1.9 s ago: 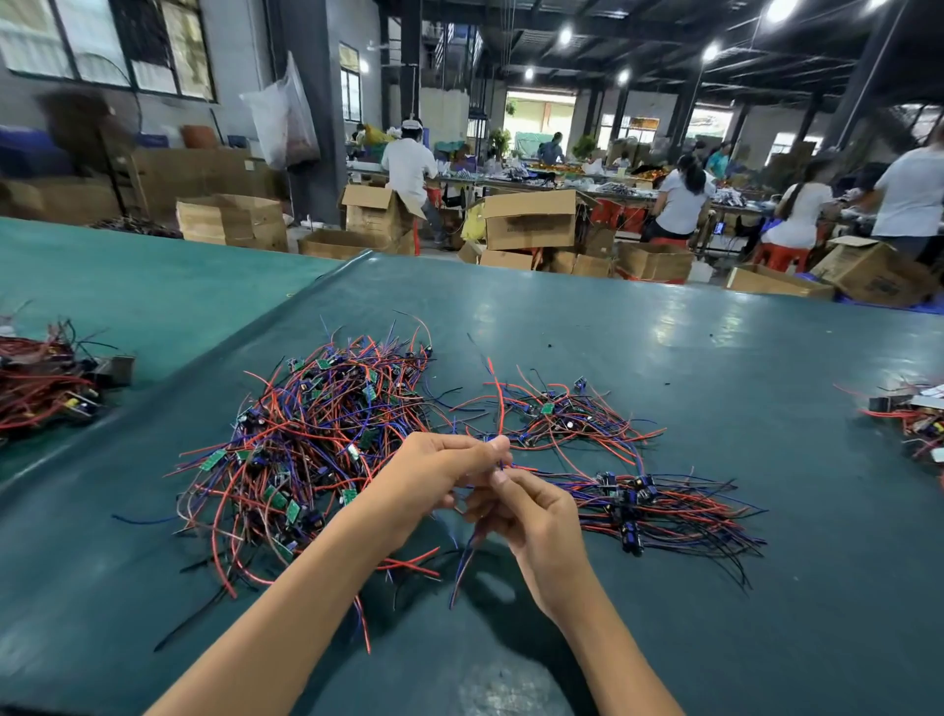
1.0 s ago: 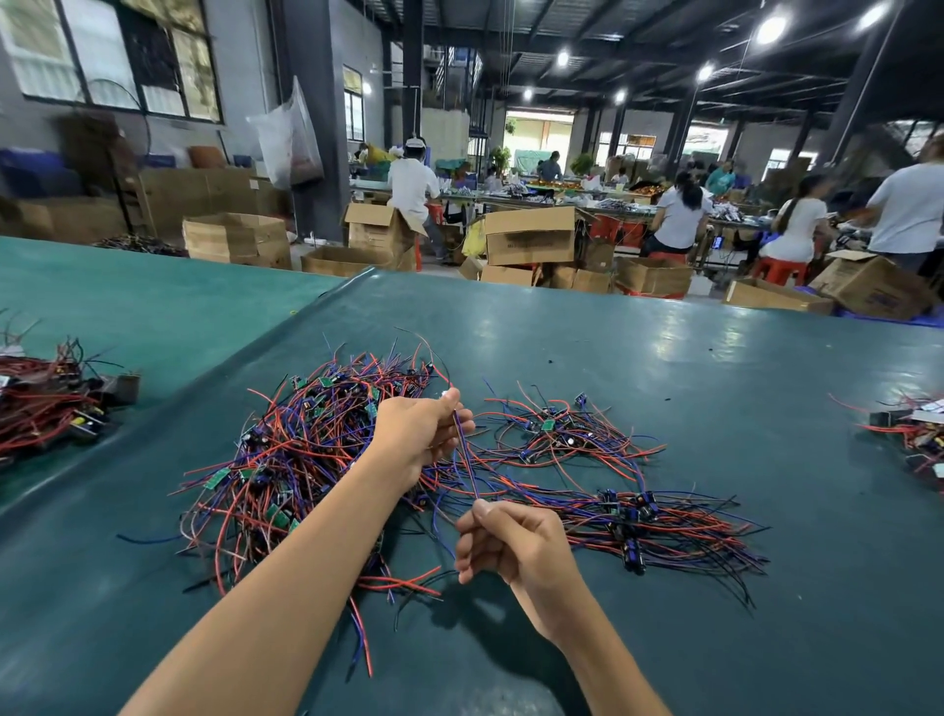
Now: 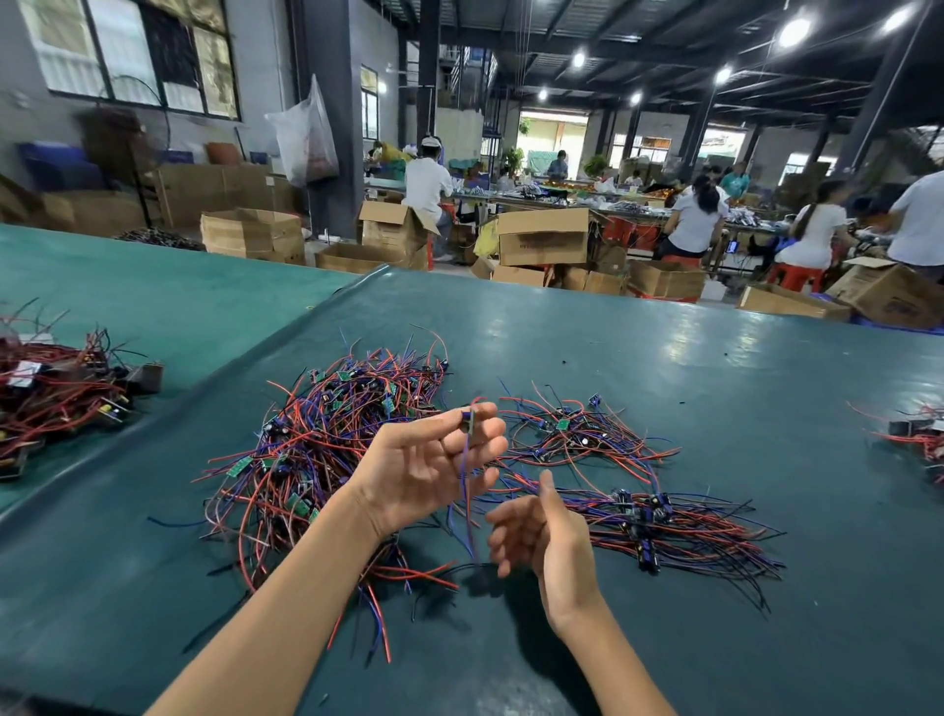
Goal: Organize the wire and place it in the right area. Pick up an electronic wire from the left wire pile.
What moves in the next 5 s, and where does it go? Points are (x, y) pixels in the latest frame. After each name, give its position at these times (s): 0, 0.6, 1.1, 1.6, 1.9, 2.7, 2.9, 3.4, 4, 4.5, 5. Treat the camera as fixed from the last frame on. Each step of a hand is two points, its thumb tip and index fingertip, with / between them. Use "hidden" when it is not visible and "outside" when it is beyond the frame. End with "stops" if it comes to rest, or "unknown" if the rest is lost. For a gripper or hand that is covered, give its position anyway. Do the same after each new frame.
red, blue and black wire with small green circuit board: (472, 424) (533, 460) (667, 482) hidden hidden hidden hidden hidden hidden hidden hidden
short-lead wire with small dark circuit board: hidden hidden hidden hidden hidden hidden hidden (506, 413) (541, 393) (554, 374) hidden
left hand: (471, 422)/(498, 412) (538, 455)/(540, 465) (666, 472)/(665, 469) (553, 430)/(551, 412) (414, 465)/(395, 454) (448, 461)/(457, 437) (465, 410)/(468, 391) (521, 395)/(514, 414) (542, 392)/(546, 400) (544, 368)/(560, 388) (405, 450)/(395, 411)
right hand: (541, 474)/(486, 522) (508, 492)/(489, 525) (509, 525)/(506, 544) (482, 499)/(474, 529) (485, 499)/(474, 539) stops

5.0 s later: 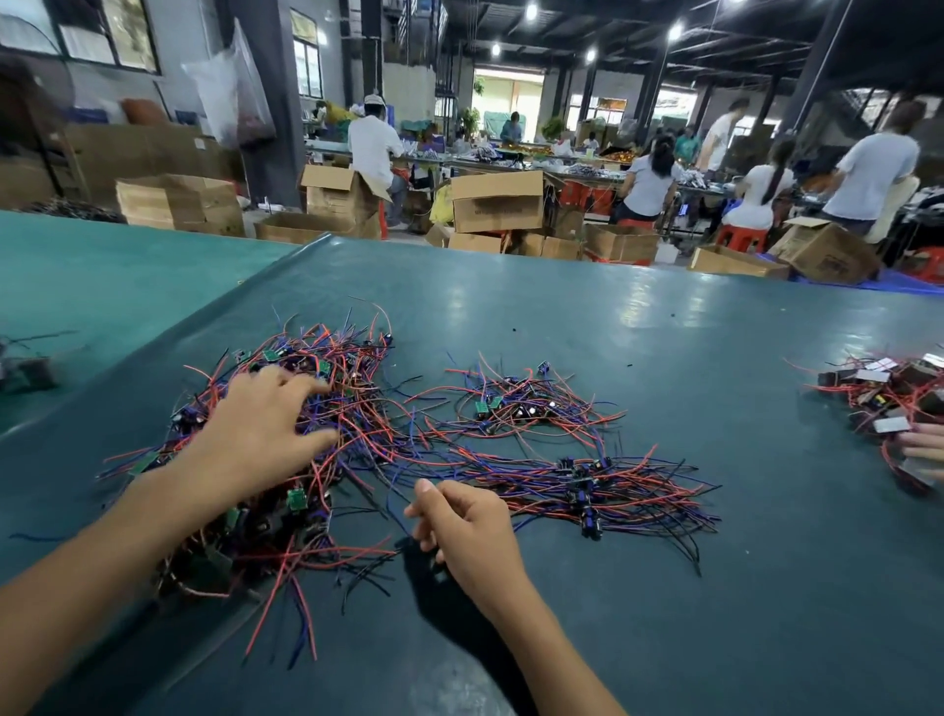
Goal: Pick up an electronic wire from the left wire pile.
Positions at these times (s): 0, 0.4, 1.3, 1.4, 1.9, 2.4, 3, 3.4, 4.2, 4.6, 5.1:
red, blue and black wire with capacitor board: hidden hidden hidden hidden hidden hidden (434, 392) (451, 434) (500, 429) (524, 386) (519, 393)
left hand: (336, 433)/(325, 392) (274, 474)/(270, 478) (329, 501)/(326, 482) (345, 499)/(341, 474) (364, 467)/(366, 459) (352, 387)/(351, 377) (429, 399)/(448, 396) (445, 439)/(475, 434) (427, 476)/(454, 469) (422, 473)/(445, 478) (428, 476)/(445, 489)
right hand: (420, 483)/(406, 518) (423, 483)/(410, 521) (424, 483)/(413, 520) (424, 483)/(414, 521) (424, 484)/(412, 523) (425, 484)/(412, 522) (443, 472)/(424, 494) (471, 448)/(456, 443) (501, 425)/(491, 439) (520, 380)/(521, 384) (514, 401)/(513, 404)

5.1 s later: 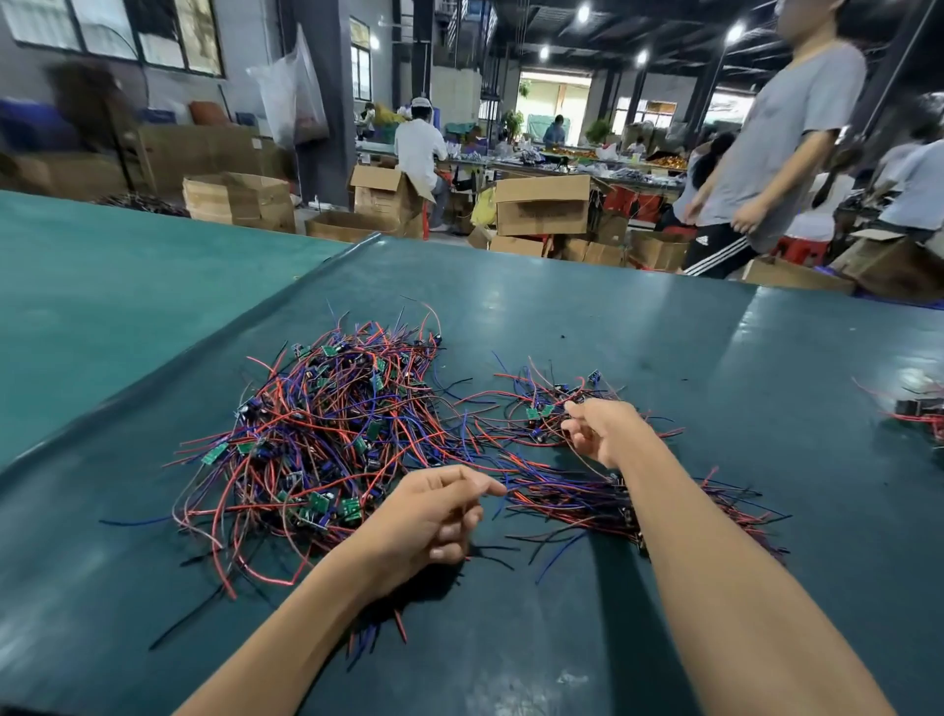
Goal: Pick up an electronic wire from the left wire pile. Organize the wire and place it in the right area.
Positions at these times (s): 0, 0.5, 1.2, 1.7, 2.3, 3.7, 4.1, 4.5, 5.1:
red, blue and black wire with small green circuit board: hidden hidden hidden (378, 347) (439, 421) (476, 466) (477, 473) (483, 480) (479, 492)
left hand: (486, 481)/(502, 496) (386, 378)/(379, 376) (379, 400)/(377, 382) (384, 348)/(402, 328) (440, 435)/(450, 401) (477, 477)/(483, 475) (483, 483)/(473, 492) (489, 487)/(490, 492) (490, 496)/(483, 509)
right hand: (566, 410)/(566, 413) (448, 462)/(453, 504) (452, 466)/(463, 511) (456, 461)/(460, 505) (469, 458)/(455, 450) (474, 455)/(463, 460) (460, 482)/(452, 470) (476, 455)/(463, 472) (512, 398)/(507, 412)

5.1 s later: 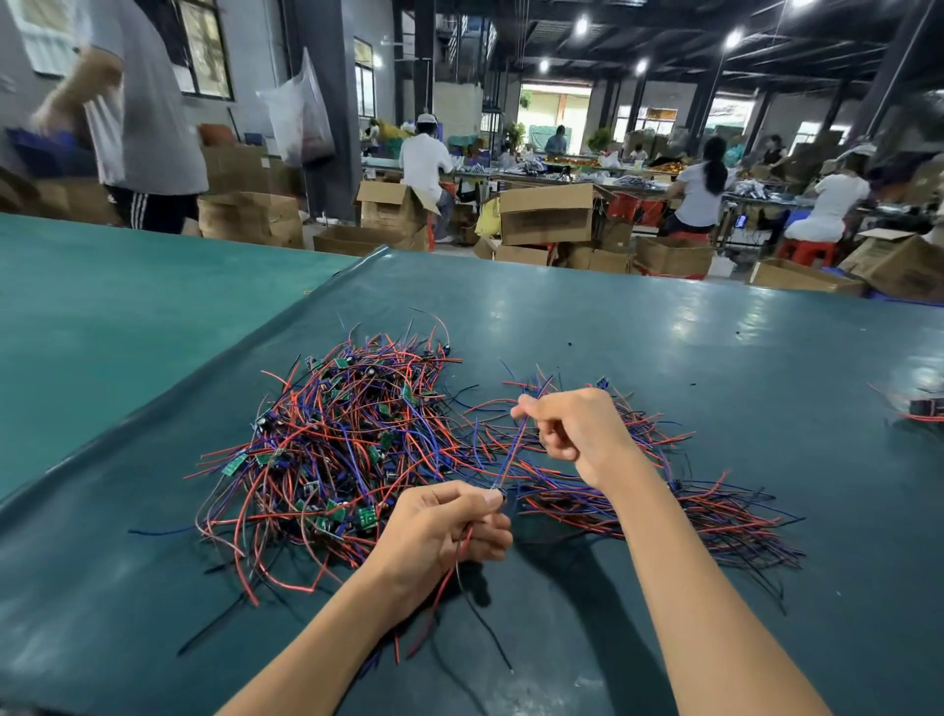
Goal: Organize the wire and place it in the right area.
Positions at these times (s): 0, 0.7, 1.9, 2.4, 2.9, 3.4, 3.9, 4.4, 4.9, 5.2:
red, blue and black wire with small green circuit board: (491, 497) (490, 495) (453, 489) (442, 484) (462, 470) (471, 471) (559, 460) (638, 480) (644, 483) hidden
left hand: (501, 500)/(495, 514) (500, 499)/(494, 513) (463, 464)/(473, 475) (438, 450)/(451, 456) (464, 437)/(473, 444) (449, 411)/(467, 416) (457, 406)/(501, 426) (547, 471)/(536, 482) (532, 455)/(501, 451) (391, 388)/(398, 391)
right hand: (520, 405)/(516, 419) (515, 390)/(509, 400) (448, 497)/(438, 525) (464, 549)/(454, 591) (491, 572)/(486, 621) (619, 513)/(627, 546) (691, 472)/(692, 493) (761, 497)/(767, 501) (777, 498)/(778, 532) (738, 491)/(745, 534)

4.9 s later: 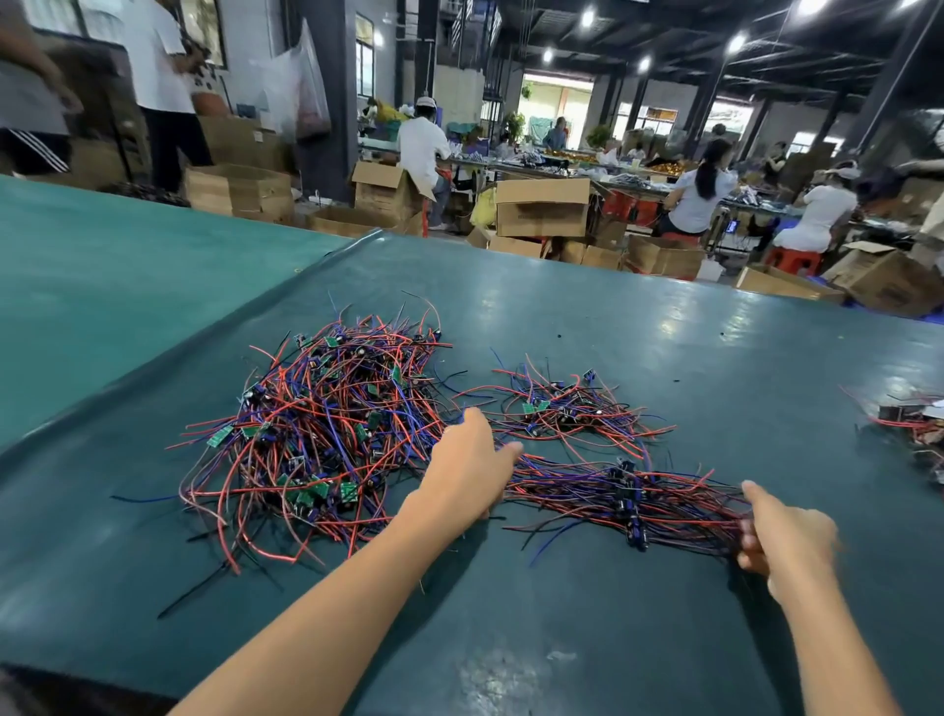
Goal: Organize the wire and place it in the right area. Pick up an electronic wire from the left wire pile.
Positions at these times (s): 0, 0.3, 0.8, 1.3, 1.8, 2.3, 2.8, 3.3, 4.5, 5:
red, blue and black wire with small green circuit board: hidden hidden hidden hidden hidden hidden hidden hidden (441, 302) (505, 410)
left hand: (517, 438)/(487, 434) (381, 366)/(388, 369) (374, 421)/(331, 445) (342, 421)/(324, 433) (361, 352)/(338, 398) (294, 415)/(284, 416) (362, 419)/(338, 402) (362, 423)/(352, 421) (436, 306)/(465, 314) (499, 421)/(516, 415)
right hand: (749, 490)/(748, 522) (713, 480)/(717, 521) (600, 516)/(629, 558) (610, 505)/(638, 551) (609, 513)/(631, 546) (607, 515)/(639, 548) (604, 518)/(635, 549) (602, 521)/(636, 552) (595, 523)/(624, 552) (508, 443)/(501, 432)

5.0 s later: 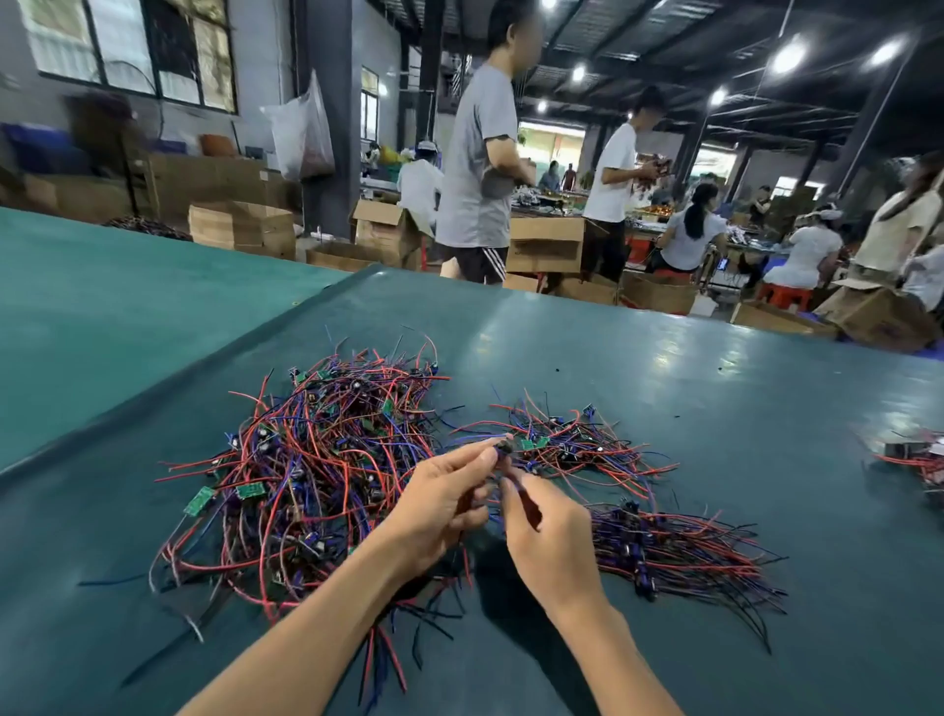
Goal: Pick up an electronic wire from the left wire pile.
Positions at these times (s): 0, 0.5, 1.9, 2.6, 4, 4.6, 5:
red, blue and black wire with small green circuit board: (503, 449) (529, 483) (510, 518) (513, 516) (511, 564) (516, 571) (546, 512)
left hand: (497, 461)/(514, 454) (515, 486)/(533, 475) (526, 500)/(524, 511) (521, 488)/(524, 506) (469, 446)/(476, 460) (458, 443)/(464, 427) (544, 523)/(544, 540)
right hand: (506, 484)/(498, 472) (526, 494)/(519, 485) (498, 534)/(494, 534) (509, 514)/(498, 540) (502, 545)/(489, 570) (507, 546)/(495, 570) (544, 483)/(528, 479)

